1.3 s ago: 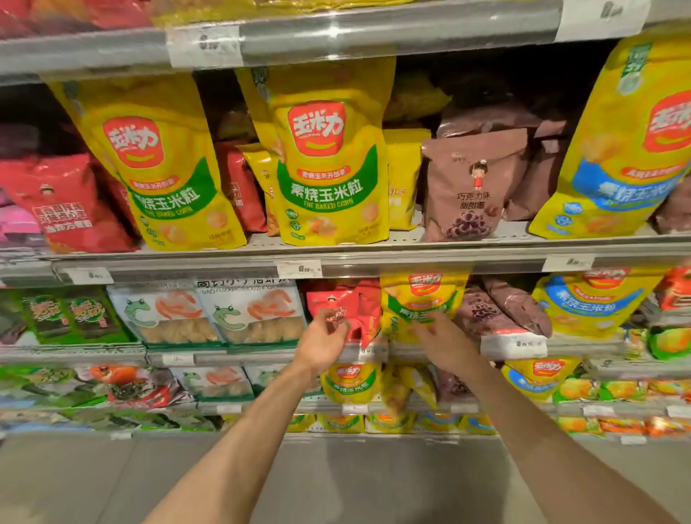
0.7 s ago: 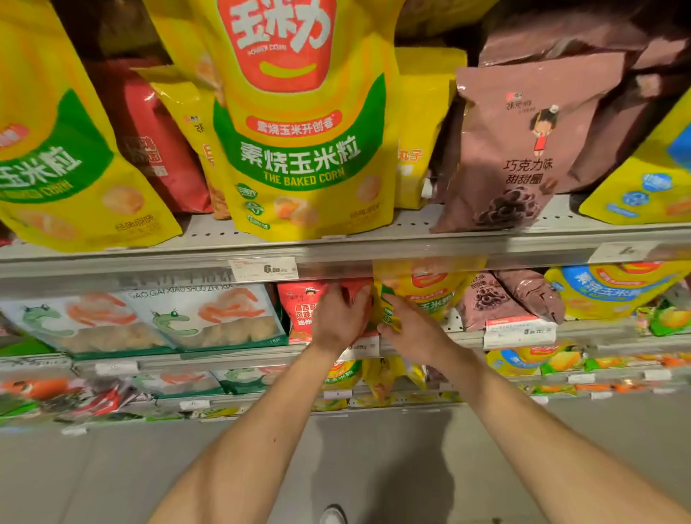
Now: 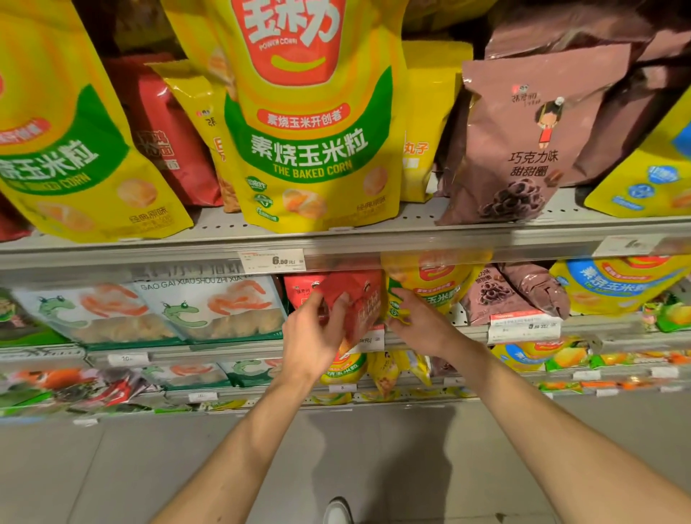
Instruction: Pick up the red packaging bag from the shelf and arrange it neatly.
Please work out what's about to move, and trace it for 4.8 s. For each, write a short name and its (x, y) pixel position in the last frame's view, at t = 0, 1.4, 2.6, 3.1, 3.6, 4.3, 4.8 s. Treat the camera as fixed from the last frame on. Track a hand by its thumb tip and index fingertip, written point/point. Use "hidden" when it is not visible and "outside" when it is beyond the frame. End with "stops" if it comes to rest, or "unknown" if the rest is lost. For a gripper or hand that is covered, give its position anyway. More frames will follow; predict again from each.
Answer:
red noodle snack bag: (337, 308) (239, 364) (359, 358) (321, 353) outside outside outside
red noodle snack bag: hidden (329, 299) (305, 322) (282, 246) outside outside outside
left hand: (344, 293)/(339, 304) (227, 363)/(228, 356) (357, 340)/(339, 325) (304, 338)/(281, 299) outside outside outside
right hand: (384, 320)/(393, 286) (318, 301)/(339, 290) (370, 332)/(366, 326) (340, 323)/(333, 289) outside/(53, 192) outside outside/(121, 53)

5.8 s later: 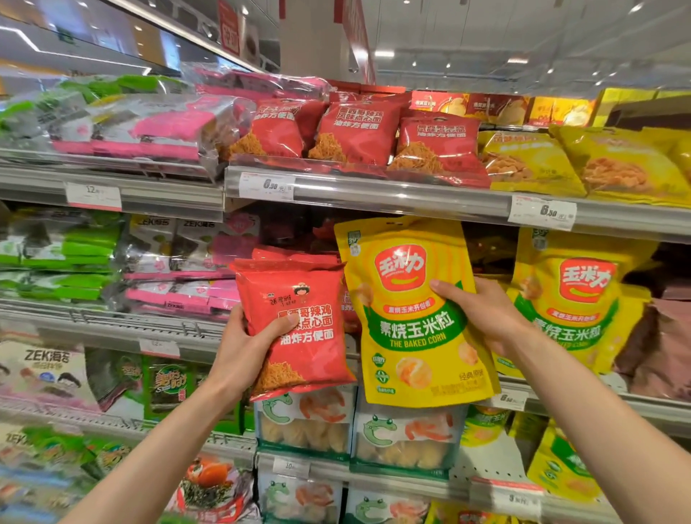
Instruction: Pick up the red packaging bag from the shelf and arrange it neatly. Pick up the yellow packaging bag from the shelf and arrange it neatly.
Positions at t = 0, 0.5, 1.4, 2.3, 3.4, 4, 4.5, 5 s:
red noodle snack bag: (296, 330) (377, 316) (383, 312) (418, 317) stops
red noodle snack bag: (283, 265) (362, 255) (366, 265) (347, 307) stops
yellow corn pouch with green band: (416, 311) (488, 335) (491, 340) (525, 335) (500, 447) outside (541, 500) (516, 449)
left hand: (298, 318)/(270, 298) (380, 308)/(355, 287) (394, 306)/(349, 284) (415, 313)/(393, 305) (480, 438)/(470, 421) outside (540, 497)/(511, 481) (519, 467)/(481, 454)
right hand: (432, 283)/(432, 282) (509, 306)/(511, 300) (517, 313)/(518, 307) (558, 318)/(559, 313) (546, 443)/(530, 427) outside (579, 487)/(559, 471) (544, 427)/(539, 427)

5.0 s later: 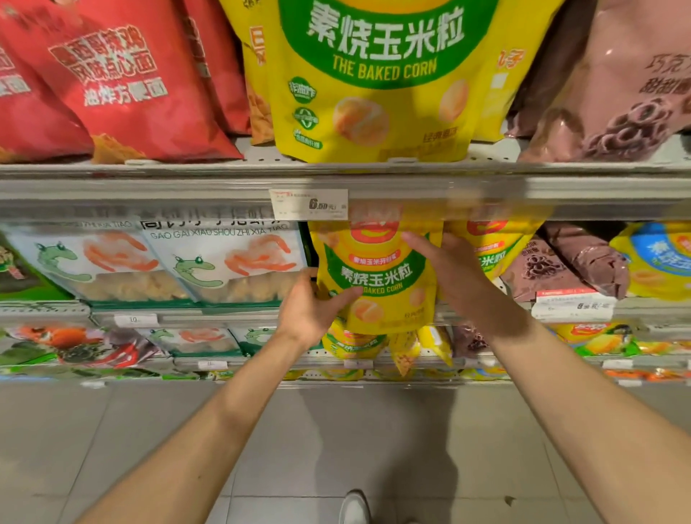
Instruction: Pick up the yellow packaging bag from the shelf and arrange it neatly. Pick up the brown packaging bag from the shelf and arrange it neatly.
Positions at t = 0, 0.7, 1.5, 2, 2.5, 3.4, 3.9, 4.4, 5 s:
yellow corn pouch with green band: (378, 265) (375, 247) (370, 258) (371, 255) (372, 262) stops
brown chocolate ring snack bag: (588, 259) (588, 259) (588, 259) (588, 259) (588, 259) (588, 259) (599, 266) (597, 276) (625, 278)
left hand: (364, 286)/(332, 277) (357, 260)/(331, 256) (335, 292)/(318, 251) (331, 294)/(325, 272) (407, 331)/(391, 301) (651, 296)/(634, 292) (621, 250)/(592, 252) (599, 267)/(580, 262) (533, 280)/(522, 299)
right hand: (403, 234)/(401, 235) (383, 242)/(402, 236) (398, 271)/(404, 254) (401, 273)/(401, 272) (474, 343)/(476, 325) outside (643, 279)/(636, 290) (635, 245)/(606, 247) (658, 266)/(644, 258)

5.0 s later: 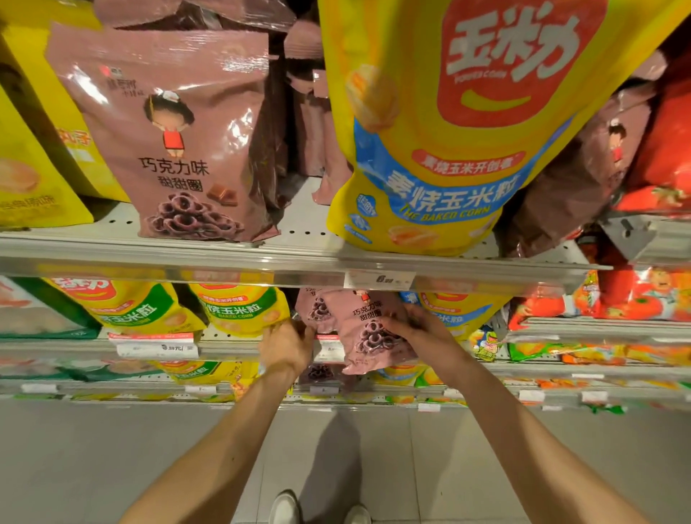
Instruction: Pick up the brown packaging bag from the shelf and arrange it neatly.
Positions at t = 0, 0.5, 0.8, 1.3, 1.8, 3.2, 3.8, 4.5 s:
brown chocolate ring snack bag: (371, 327) (371, 322) (355, 325) (348, 339) (361, 382) (317, 256) (254, 208) (227, 207)
brown chocolate ring snack bag: (317, 311) (314, 313) (316, 353) (306, 335) (307, 373) hidden hidden hidden
yellow corn pouch with blue band: (470, 119) (470, 119) (470, 119) (470, 119) (470, 119) (470, 119) (463, 118) (454, 119)
left hand: (311, 322)/(305, 339) (309, 330)/(308, 340) (308, 371)/(308, 372) (338, 328)/(315, 338) (367, 407)/(322, 361) (329, 333)/(246, 242) (239, 245)/(152, 166) (207, 240)/(141, 176)
right hand: (382, 320)/(381, 311) (386, 310)/(386, 304) (365, 320)/(359, 307) (365, 338)/(367, 328) (386, 405)/(380, 372) (555, 397)/(491, 184) (544, 76)/(598, 63) (601, 39)/(561, 46)

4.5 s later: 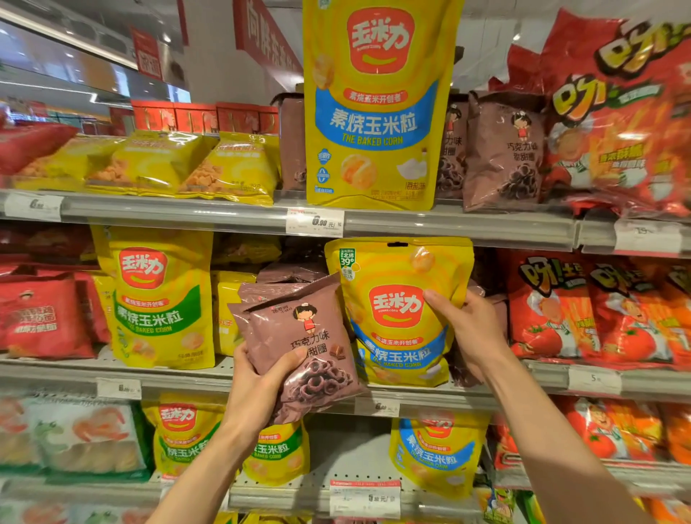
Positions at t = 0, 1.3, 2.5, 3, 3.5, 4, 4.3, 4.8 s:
brown chocolate ring snack bag: (300, 351) (305, 347) (320, 442) (343, 421) (366, 383) (366, 367) (365, 357) (354, 356)
yellow corn pouch with blue band: (399, 313) (443, 378) (467, 347) (483, 374) (500, 397) (476, 401) (495, 432) (469, 406)
left hand: (308, 353)/(269, 338) (309, 351)/(273, 325) (320, 461)/(302, 398) (345, 441)/(321, 385) (371, 397)/(336, 352) (377, 379)/(341, 337) (370, 363)/(339, 322) (361, 369)/(327, 324)
right hand: (426, 294)/(423, 293) (479, 324)/(476, 327) (512, 305)/(515, 297) (523, 323)/(522, 322) (542, 343)/(541, 335) (513, 352)/(510, 350) (513, 363)/(511, 361) (487, 340)/(483, 347)

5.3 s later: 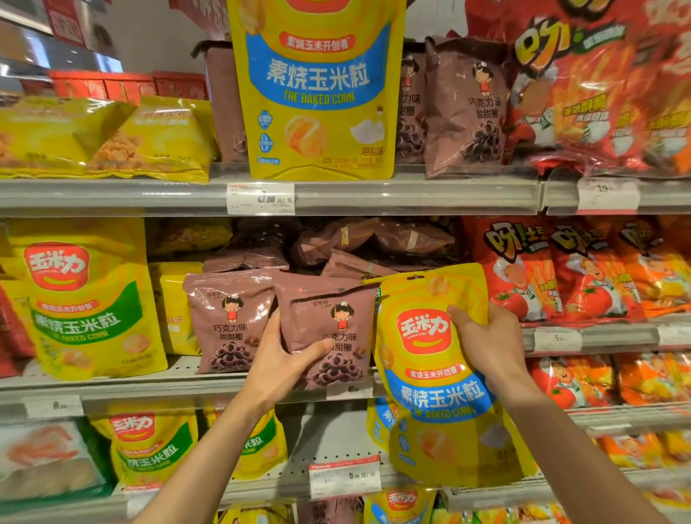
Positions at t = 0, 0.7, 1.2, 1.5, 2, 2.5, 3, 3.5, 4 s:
brown chocolate ring snack bag: (329, 332) (338, 330) (314, 321) (311, 321) (310, 321) (306, 316) (293, 342) (293, 331) (294, 358)
yellow corn pouch with blue band: (441, 373) (467, 373) (490, 385) (480, 385) (456, 399) (436, 391) (457, 427) (449, 416) (454, 435)
left hand: (337, 343)/(303, 305) (344, 339)/(281, 282) (384, 336)/(361, 296) (366, 336)/(357, 297) (348, 348)/(344, 313) (323, 338)/(313, 318) (332, 363)/(310, 371) (329, 349)/(306, 386) (331, 390)/(324, 396)
right hand: (451, 303)/(448, 314) (486, 302)/(483, 304) (512, 312)/(511, 309) (505, 319)/(507, 318) (479, 336)/(479, 332) (458, 330)/(456, 327) (470, 359)/(466, 351) (463, 352)/(461, 346) (469, 370)/(467, 363)

